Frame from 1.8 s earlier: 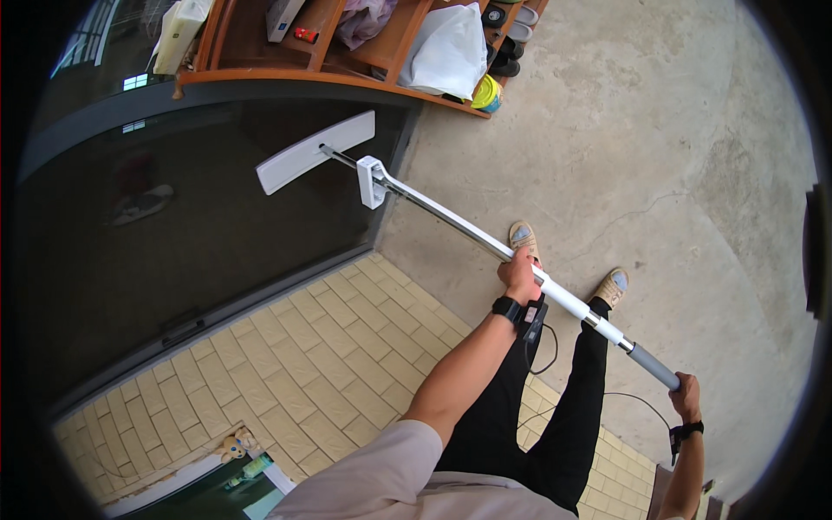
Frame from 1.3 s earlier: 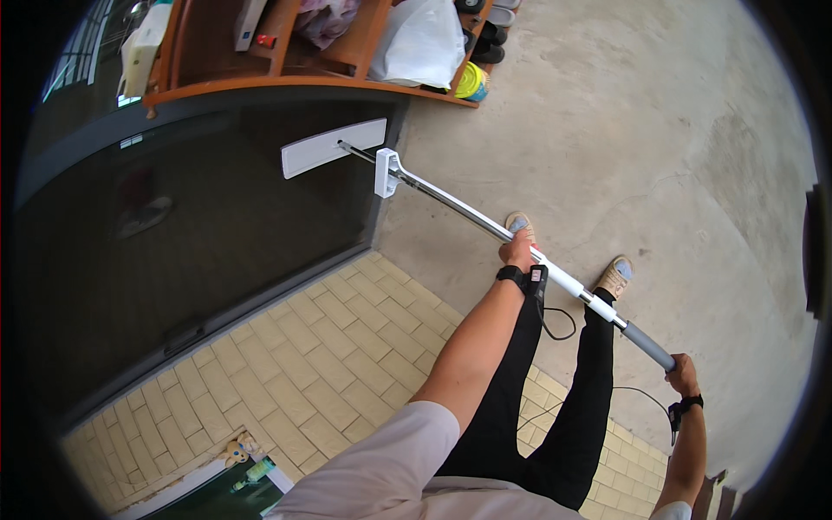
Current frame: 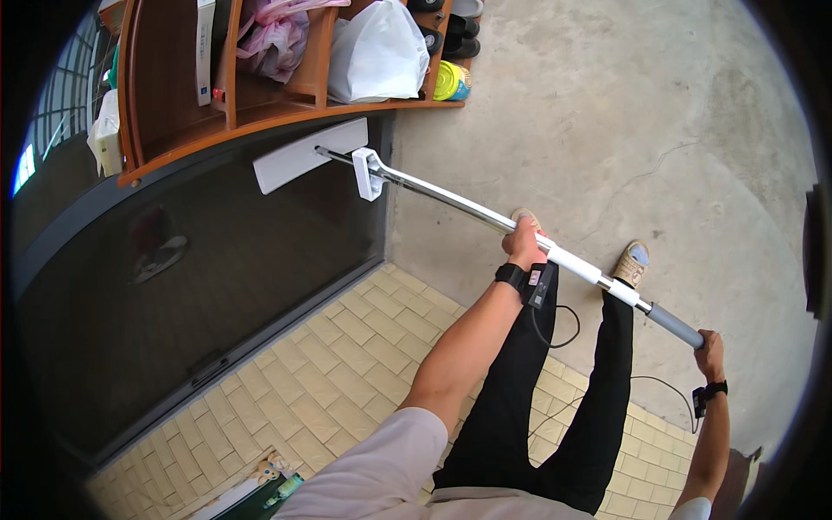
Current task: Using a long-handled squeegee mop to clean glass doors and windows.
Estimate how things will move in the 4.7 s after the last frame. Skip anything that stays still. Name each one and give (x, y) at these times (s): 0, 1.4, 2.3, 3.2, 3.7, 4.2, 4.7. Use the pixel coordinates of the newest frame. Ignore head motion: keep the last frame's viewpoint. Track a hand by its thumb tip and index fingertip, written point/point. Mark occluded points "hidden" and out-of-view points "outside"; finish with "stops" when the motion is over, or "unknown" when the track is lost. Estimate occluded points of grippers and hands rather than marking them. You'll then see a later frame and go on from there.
long-handled white flat mop: (501, 222) (490, 216) (482, 291) (454, 304) (437, 373) (453, 338) (458, 293)
left hand: (530, 216)/(528, 223) (524, 213)/(524, 225) (513, 290)/(511, 298) (590, 412)/(591, 388) (601, 474)/(615, 476) (594, 450)/(600, 451) (610, 411)/(615, 415)
right hand: (701, 344)/(699, 342) (688, 359)/(689, 356) (690, 401)/(691, 401) (673, 444)/(687, 439) (637, 486)/(647, 469) (451, 362)/(459, 330) (469, 320)/(469, 317)

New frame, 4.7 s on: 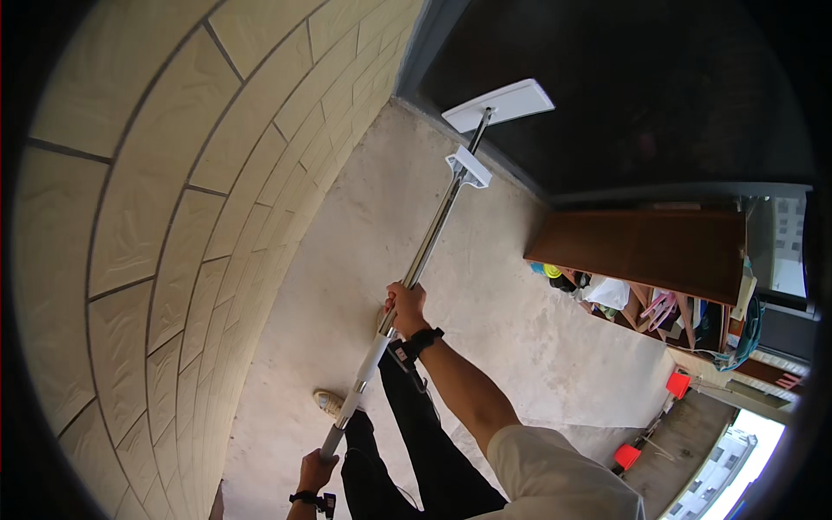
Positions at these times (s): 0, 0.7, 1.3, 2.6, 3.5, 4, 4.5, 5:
long-handled white flat mop: (417, 266) (407, 271) (408, 264) (384, 247) (393, 244) (381, 245) (415, 262) (516, 272)
left hand: (339, 456)/(327, 459) (320, 455)/(308, 456) (325, 454)/(316, 457) (282, 437)/(276, 440) (276, 437)/(273, 439) (272, 445)/(270, 446) (292, 468)/(290, 472) (303, 479)/(298, 479)
right hand: (391, 285)/(397, 287) (377, 293)/(388, 299) (384, 277)/(390, 282) (360, 256)/(366, 260) (367, 253)/(371, 258) (359, 253)/(365, 258) (382, 282)/(390, 287) (474, 337)/(490, 327)

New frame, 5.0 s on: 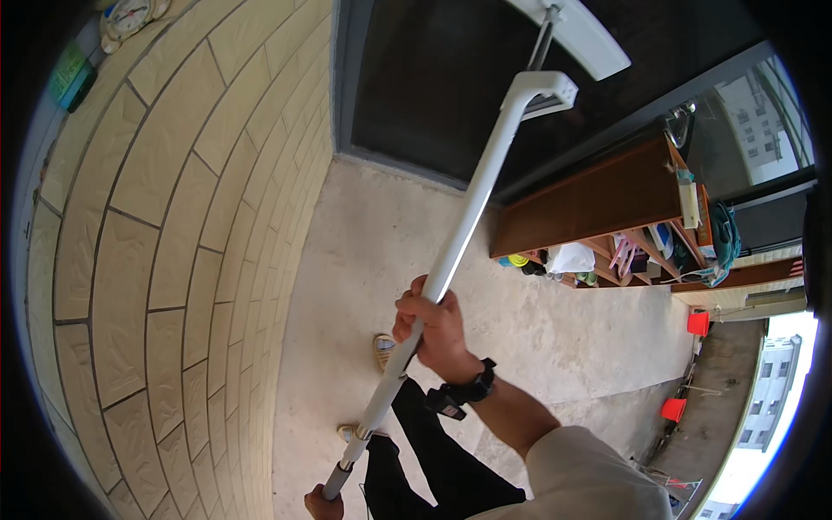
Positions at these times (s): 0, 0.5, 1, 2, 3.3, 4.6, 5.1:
long-handled white flat mop: (450, 257) (412, 268) (627, 50) hidden hidden hidden hidden
left hand: (336, 491)/(332, 493) (343, 513)/(339, 515) (351, 474)/(344, 476) (468, 462)/(434, 459) (357, 439)/(337, 451) (459, 446)/(393, 438) (490, 404)/(454, 421)
right hand: (405, 302)/(417, 293) (383, 312)/(393, 312) (678, 69)/(683, 75) unknown

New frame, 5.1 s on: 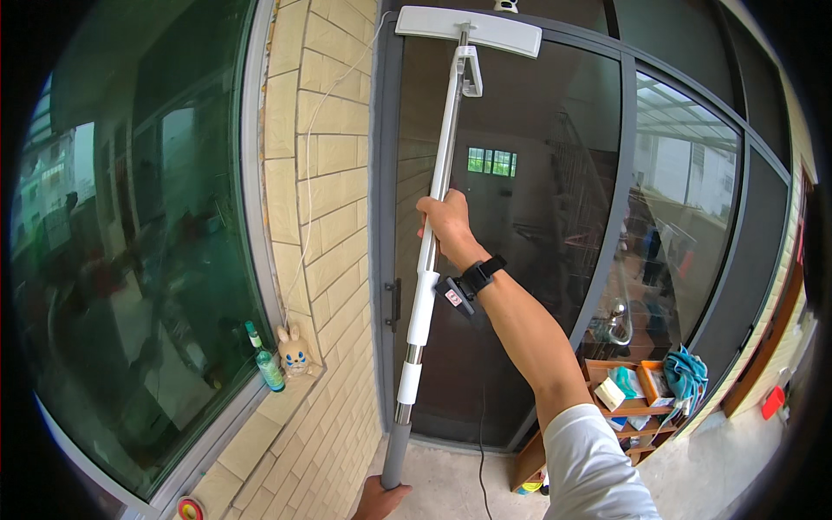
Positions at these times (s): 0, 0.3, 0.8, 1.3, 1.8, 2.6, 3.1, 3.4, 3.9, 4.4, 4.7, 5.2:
long-handled white flat mop: (433, 221) (419, 229) (423, 277) (417, 353) (407, 436) outside outside outside outside outside (700, 518) hidden
left hand: (406, 483)/(399, 491) (398, 492)/(387, 499) outside outside outside unknown
right hand: (423, 204)/(429, 210) (409, 209)/(414, 218) (413, 260)/(422, 262) (405, 364)/(415, 365) (396, 448)/(404, 449) outside outside unknown

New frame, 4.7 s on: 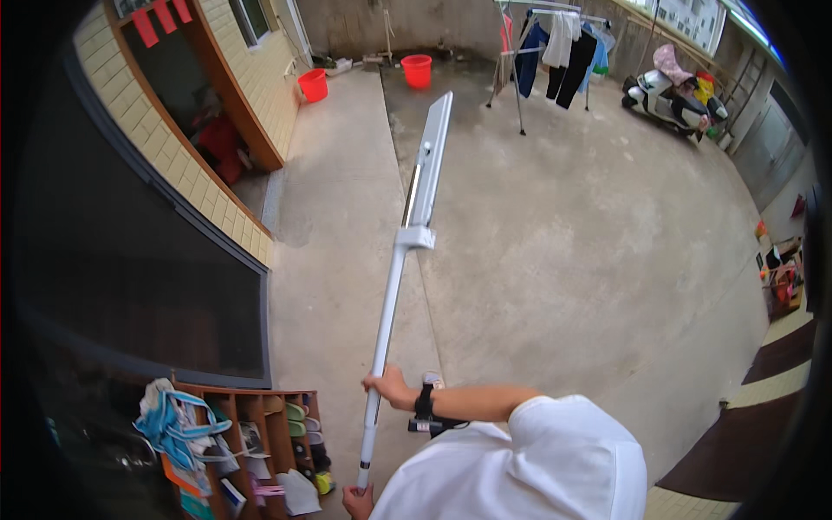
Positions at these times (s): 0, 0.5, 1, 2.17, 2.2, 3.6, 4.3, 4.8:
long-handled white flat mop: (383, 338) (345, 228) (352, 151) (353, 56) (353, 53) (360, 26) stops
left hand: (373, 488)/(361, 487) (321, 396)/(316, 397) (259, 269)/(253, 270) (287, 85)/(283, 87) (289, 80)/(286, 82) (325, 25)/(326, 26) (332, 23)/(333, 24) (337, 20)/(339, 23)
right hand: (364, 384)/(369, 383) (323, 254)/(327, 253) (335, 155)/(338, 155) (338, 67)/(340, 68) (340, 65)/(342, 66) (359, 37)/(358, 38) (383, 23)/(386, 24) (387, 21)/(389, 22)

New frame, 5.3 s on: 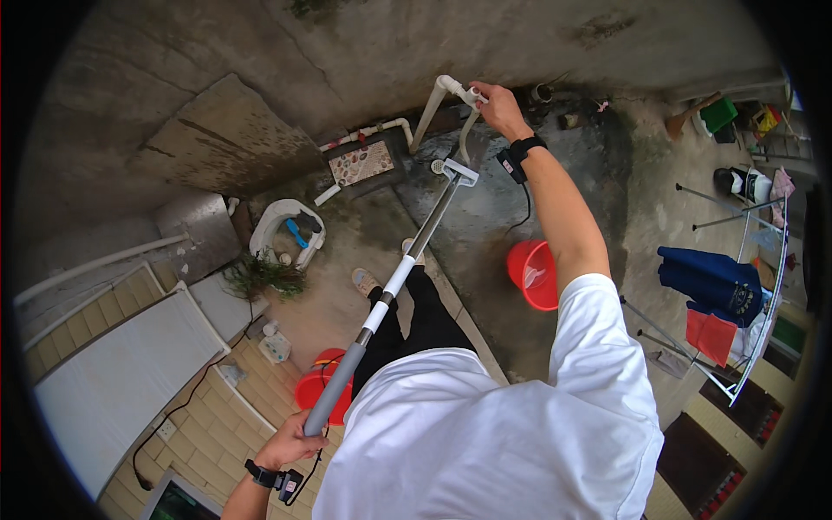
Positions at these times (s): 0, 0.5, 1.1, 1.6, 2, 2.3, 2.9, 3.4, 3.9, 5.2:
long-handled white flat mop: (407, 264) (418, 260) (407, 254) (405, 263) (404, 257) (411, 251) (382, 274) (362, 280) (382, 271) (392, 256)
left hand: (330, 445)/(328, 426) (335, 430)/(334, 414) (308, 446)/(307, 429) (273, 467)/(272, 455) (261, 448)/(246, 437) (281, 433)/(264, 428) (218, 481)/(209, 477) (239, 451)/(227, 446) (271, 437)/(255, 433) (274, 450)/(262, 449)
right hand: (478, 104)/(471, 86) (442, 234)/(434, 248) (418, 242)/(393, 243) (433, 227)/(409, 232) (430, 231)/(407, 231) (430, 230)/(407, 232) (426, 232)/(405, 234) (393, 249)/(369, 254) (396, 249)/(377, 252) (414, 226)/(397, 228)

